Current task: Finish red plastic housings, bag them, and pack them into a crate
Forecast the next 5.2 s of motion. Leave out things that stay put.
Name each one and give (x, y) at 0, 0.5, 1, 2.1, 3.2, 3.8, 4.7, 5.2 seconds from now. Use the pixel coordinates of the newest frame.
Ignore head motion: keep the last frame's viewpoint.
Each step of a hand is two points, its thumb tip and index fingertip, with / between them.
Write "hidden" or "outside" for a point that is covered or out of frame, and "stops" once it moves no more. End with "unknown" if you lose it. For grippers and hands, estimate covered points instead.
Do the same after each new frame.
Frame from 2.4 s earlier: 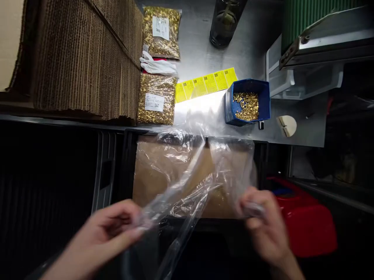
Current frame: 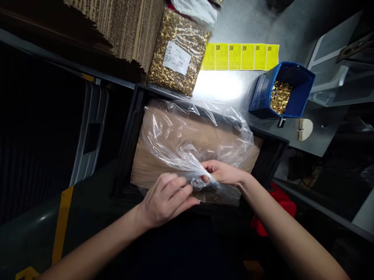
brown cardboard sheet: (193, 156) (193, 156) (193, 156) (193, 156) (193, 156) (193, 156) (205, 164) (202, 161)
black plastic crate: (196, 158) (196, 158) (196, 158) (196, 158) (196, 158) (196, 158) (214, 163) (211, 160)
clear plastic liner bag: (196, 154) (199, 155) (204, 156) (207, 152) (204, 151) (204, 152) (211, 162) (207, 159)
left hand: (198, 195)/(199, 185) (205, 187)/(196, 197) (185, 178)/(177, 194) (204, 172)/(209, 177) (205, 184)/(208, 183) (198, 189)/(195, 195) (140, 149)/(136, 152) (141, 151)/(136, 145)

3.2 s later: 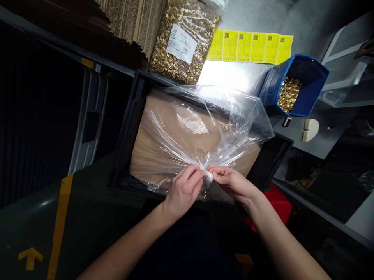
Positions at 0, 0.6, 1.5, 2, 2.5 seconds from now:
brown cardboard sheet: (193, 146) (193, 146) (202, 163) (197, 160) (180, 217)
black plastic crate: (197, 150) (197, 150) (211, 163) (206, 160) (191, 221)
clear plastic liner bag: (203, 146) (204, 148) (210, 158) (206, 155) (185, 201)
left hand: (203, 179)/(206, 179) (195, 184)/(192, 190) (138, 140)/(133, 144) (139, 142)/(133, 137) (104, 203)/(103, 197)
right hand: (211, 174)/(212, 180) (209, 166)/(208, 169) (256, 174)/(262, 177) (259, 173)/(266, 169) (256, 203)/(262, 203)

